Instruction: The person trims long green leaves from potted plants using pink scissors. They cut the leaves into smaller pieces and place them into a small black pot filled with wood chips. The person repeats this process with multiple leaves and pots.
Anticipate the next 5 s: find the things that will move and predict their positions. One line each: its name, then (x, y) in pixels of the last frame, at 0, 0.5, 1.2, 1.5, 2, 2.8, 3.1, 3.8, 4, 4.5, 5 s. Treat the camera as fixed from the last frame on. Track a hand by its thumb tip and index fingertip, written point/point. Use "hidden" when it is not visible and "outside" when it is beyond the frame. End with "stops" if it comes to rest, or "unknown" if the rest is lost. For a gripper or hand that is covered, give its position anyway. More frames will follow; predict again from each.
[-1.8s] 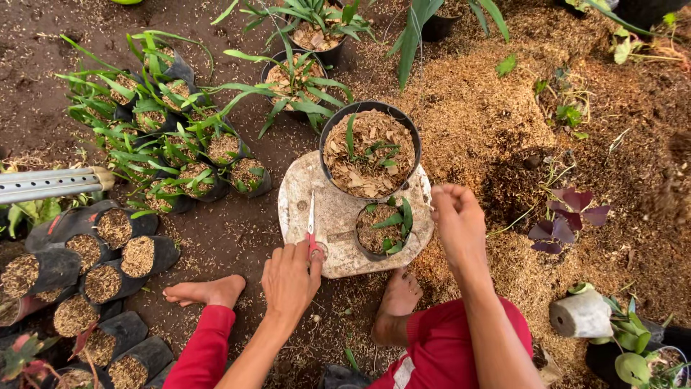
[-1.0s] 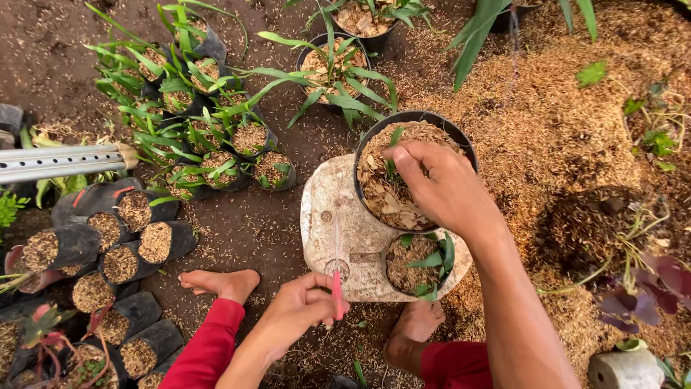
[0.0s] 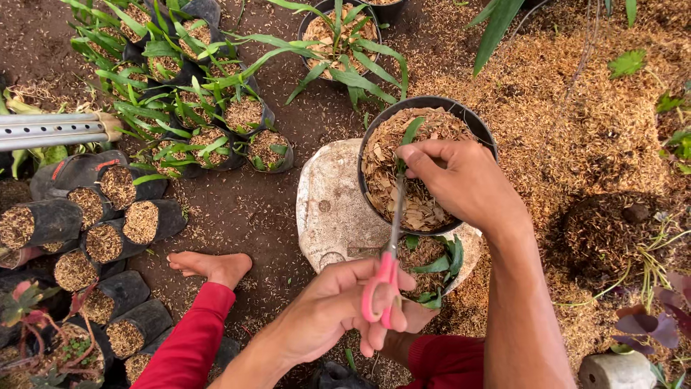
pink-handled scissors: (390, 255) (393, 255) (400, 273) (411, 262) (441, 268) (504, 335) (379, 362) hidden hidden hidden hidden
short green leaf cutting: (410, 134) (418, 137) (422, 138) (428, 139) (434, 144) (411, 163) (421, 162) (369, 375) (360, 379) (398, 318) (404, 326)
left hand: (378, 279)/(405, 283) (389, 265)/(414, 274) (376, 272)/(412, 281) (387, 250)/(428, 264) (423, 256)/(455, 260) (469, 307)/(476, 299) (361, 334)/(333, 306) outside outside outside outside
right hand: (407, 154)/(406, 153) (407, 163)/(411, 169) (423, 163)/(416, 165) (425, 162)/(416, 167) (436, 160)/(425, 171) (437, 170)/(433, 175) (442, 246)/(444, 235) outside outside outside outside

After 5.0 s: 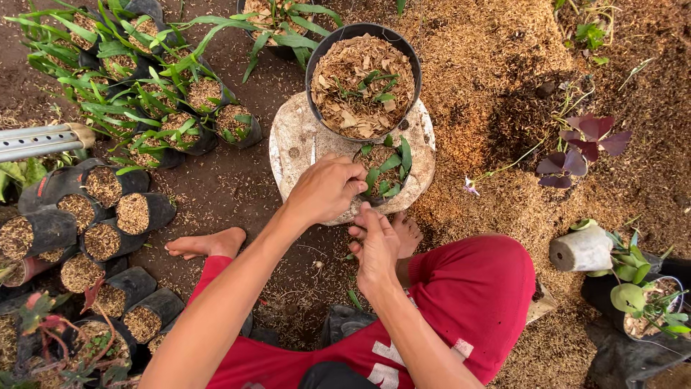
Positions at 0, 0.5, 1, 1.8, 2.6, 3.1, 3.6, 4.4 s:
short green leaf cutting: (373, 178) (372, 183) (374, 183) (391, 194) (397, 191) (401, 191) (425, 188) (425, 188)
left hand: (364, 186)/(359, 184) (363, 191)/(362, 182) (364, 191)/(358, 185) (385, 205)/(382, 200) (395, 203)/(389, 198) (391, 202)/(400, 182) (392, 208)/(404, 175) (391, 212)/(401, 177)
right hand: (366, 207)/(362, 213) (368, 201)/(366, 207) (372, 201)/(367, 203) (400, 205)/(392, 210) (409, 204)/(403, 197) (412, 201)/(406, 195) (414, 201)/(410, 195) (441, 198)/(431, 193)

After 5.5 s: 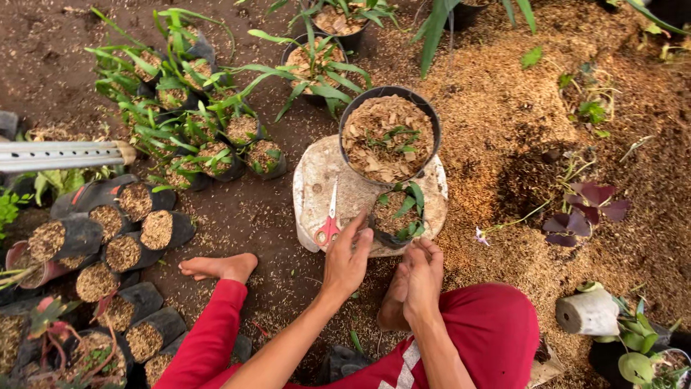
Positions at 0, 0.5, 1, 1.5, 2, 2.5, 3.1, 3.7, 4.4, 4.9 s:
large black pot with short trimmed plant: (389, 136) (389, 136) (371, 117) (380, 105) (434, 43) outside (668, 302) stops
black pot with long-leaved plant: (315, 68) (315, 68) (315, 68) (315, 68) (315, 68) (315, 68) (315, 68) (315, 68) (315, 68) (335, 28)
left hand: (367, 233)/(361, 213) (350, 152)/(338, 135) outside (428, 198)/(416, 173) (377, 223)/(367, 201) (348, 263)/(341, 245) (342, 324)/(336, 311) (331, 332)/(328, 321) (302, 154)/(305, 156) (343, 21)/(344, 33)
right hand: (417, 246)/(424, 239) (540, 120)/(522, 121) (454, 110)/(456, 110) (496, 132)/(487, 130) outside/(660, 160) outside outside/(652, 384) outside (605, 10)/(553, 56) outside

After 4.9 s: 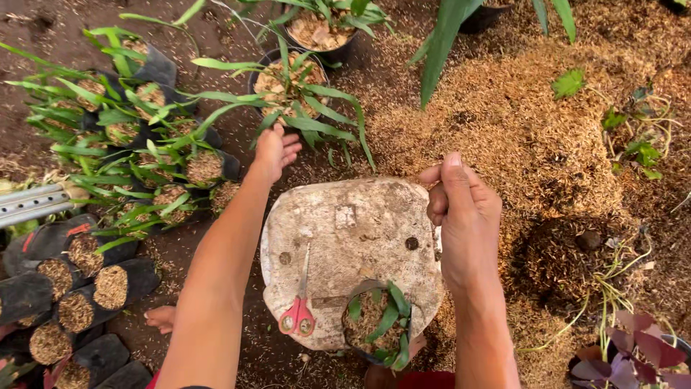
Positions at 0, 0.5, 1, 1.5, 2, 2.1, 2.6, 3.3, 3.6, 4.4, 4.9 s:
pink-handled scissors: (300, 300) (300, 300) (300, 300) (300, 300) (300, 300) (300, 300) (296, 304) (259, 357) outside outside outside
black pot with long-leaved plant: (289, 89) (301, 95) (322, 115) (355, 240) (373, 258) (374, 257) (374, 274) stops
long green leaf cutting: (366, 148) (377, 149) (437, 202) (520, 364) (528, 352) (526, 362) outside outside outside outside outside
left hand: (279, 116)/(285, 119) (299, 116)/(308, 122) (279, 178)/(298, 183) (309, 318)/(322, 320) (336, 336)/(340, 328) (330, 345)/(332, 333) outside/(299, 386) outside outside outside outside
right hand: (454, 160)/(421, 185) (493, 172)/(463, 189) (499, 243)/(521, 199) (514, 356)/(498, 340) (547, 376)/(530, 341) (528, 372)/(512, 347) outside outside outside outside outside

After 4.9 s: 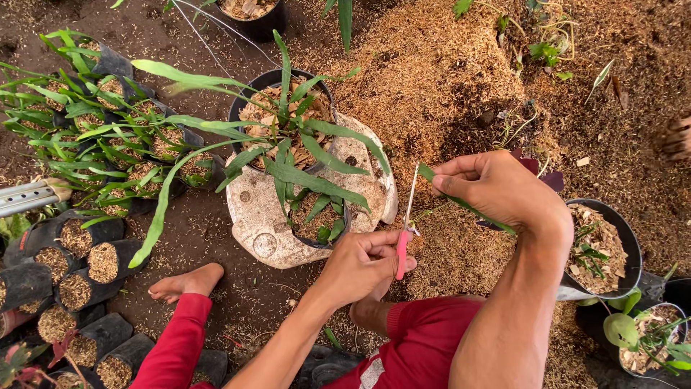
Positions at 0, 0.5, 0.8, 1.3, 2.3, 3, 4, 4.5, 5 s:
pink-handled scissors: (406, 228) (243, 306) (279, 311) (294, 358) stops
small black pot with wood chips and cuttings: (318, 217) (318, 217) (318, 217) (318, 217) (317, 240) (315, 266) stops
long green leaf cutting: (464, 202) (438, 223) (343, 229) (244, 240) (242, 250) (263, 283) (299, 273) (299, 268) (315, 270)
left hand: (411, 264)/(412, 238) (263, 325)/(250, 330) (276, 328)/(269, 325) (285, 322)/(286, 306) (250, 263)/(261, 258) (272, 307)/(278, 303) (307, 301)/(302, 292) (312, 301)/(307, 292) (320, 306)/(316, 299)
right hand: (435, 185)/(432, 185) (409, 190)/(397, 180) (336, 227)/(314, 212) (272, 288)/(272, 275) (333, 289)/(348, 247) (352, 283)/(361, 269) (332, 312)/(326, 306) (336, 308)/(333, 301) (339, 306)/(334, 301)

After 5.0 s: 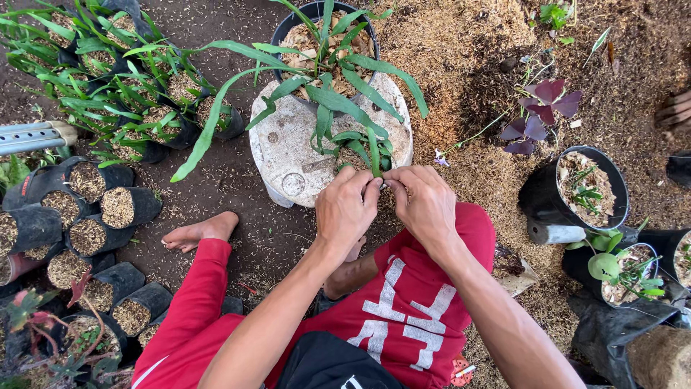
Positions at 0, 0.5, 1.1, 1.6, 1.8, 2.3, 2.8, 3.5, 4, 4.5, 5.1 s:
long green leaf cutting: (374, 152) (380, 157) (379, 159) (367, 158) (367, 156) (367, 155) (373, 158) (372, 162) (376, 166) (387, 170) (389, 169)
left hand: (377, 181)/(371, 180) (382, 183)/(376, 186) (382, 185)/(378, 187) (381, 184)/(375, 189) (378, 182)/(369, 190) (381, 183)/(372, 191) (382, 186)/(373, 194) (384, 189)/(378, 193) (387, 191)/(381, 194) (389, 192)/(383, 194) (395, 189)/(386, 194)

